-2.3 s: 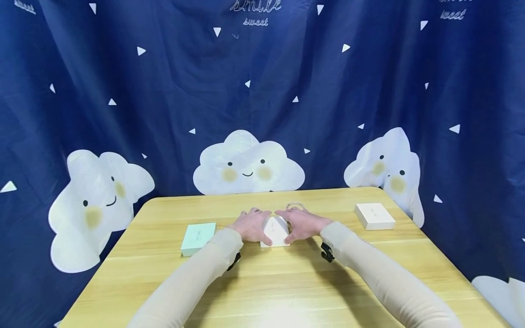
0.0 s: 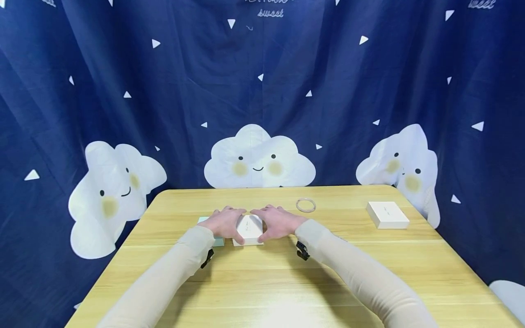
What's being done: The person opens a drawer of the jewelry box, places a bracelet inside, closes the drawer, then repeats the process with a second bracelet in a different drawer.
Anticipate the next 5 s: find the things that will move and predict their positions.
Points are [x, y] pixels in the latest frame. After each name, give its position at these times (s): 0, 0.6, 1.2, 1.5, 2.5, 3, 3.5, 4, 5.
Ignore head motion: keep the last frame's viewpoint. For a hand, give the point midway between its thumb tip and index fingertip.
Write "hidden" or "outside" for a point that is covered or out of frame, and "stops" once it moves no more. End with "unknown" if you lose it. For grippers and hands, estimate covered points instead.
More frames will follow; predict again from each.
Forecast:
left hand: [244, 227] [249, 225] [253, 212] [257, 212] [250, 217] stops
right hand: [252, 228] [252, 229] [263, 229] [269, 229] unknown

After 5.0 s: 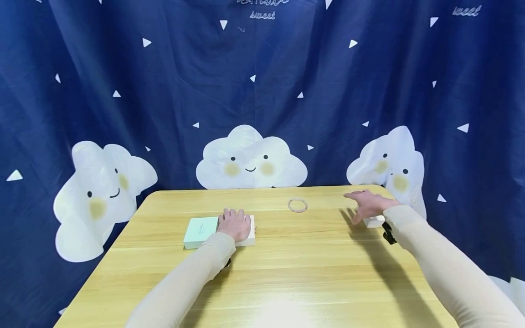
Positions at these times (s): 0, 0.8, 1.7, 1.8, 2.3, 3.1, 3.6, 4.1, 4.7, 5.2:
pale pink jewelry box with drawer: [377, 216] [377, 216] [376, 214] [376, 214] [375, 214] [373, 214] [360, 212] [348, 213] [333, 218] [321, 219]
right hand: [347, 209] [361, 211] [369, 213] [370, 213] [371, 213] [366, 213] [353, 210] [340, 213] [323, 218] [312, 221]

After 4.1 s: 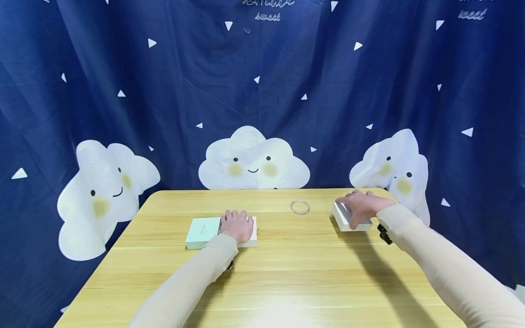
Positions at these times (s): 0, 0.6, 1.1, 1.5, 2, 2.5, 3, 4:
pale pink jewelry box with drawer: [352, 216] [336, 220] [325, 222] [315, 224] [302, 226] [292, 226] [286, 228] [285, 228]
right hand: [343, 215] [326, 221] [315, 223] [306, 225] [292, 227] [281, 228] [274, 228] [273, 230]

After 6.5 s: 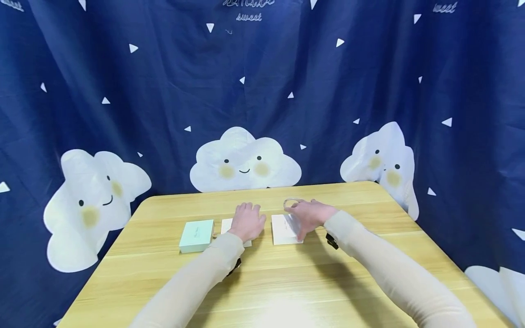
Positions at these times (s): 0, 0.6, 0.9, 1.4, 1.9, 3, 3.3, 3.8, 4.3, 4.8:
left hand: [260, 210] [282, 215] stops
right hand: [289, 227] [304, 228] [309, 229] [309, 230] [307, 229] stops

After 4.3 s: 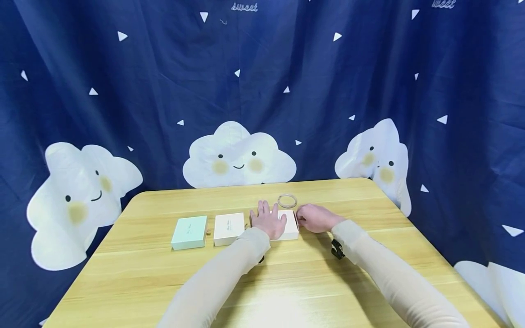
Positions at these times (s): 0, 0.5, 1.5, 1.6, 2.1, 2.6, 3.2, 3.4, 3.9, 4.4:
right hand: [300, 225] [299, 225] [306, 223] [307, 223] [310, 222] [315, 221] [315, 216] [311, 211] [299, 204] [291, 204]

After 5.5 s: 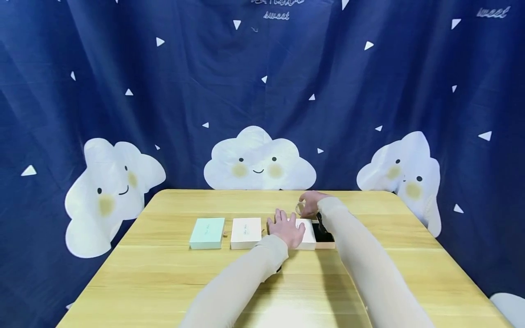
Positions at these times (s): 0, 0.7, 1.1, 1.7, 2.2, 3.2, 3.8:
silver bracelet: [304, 209] [303, 209] [303, 209] [304, 207] [309, 209] [321, 216] [325, 223]
right hand: [299, 211] [301, 212] [300, 209] [301, 207] [306, 207] [318, 217] [325, 224]

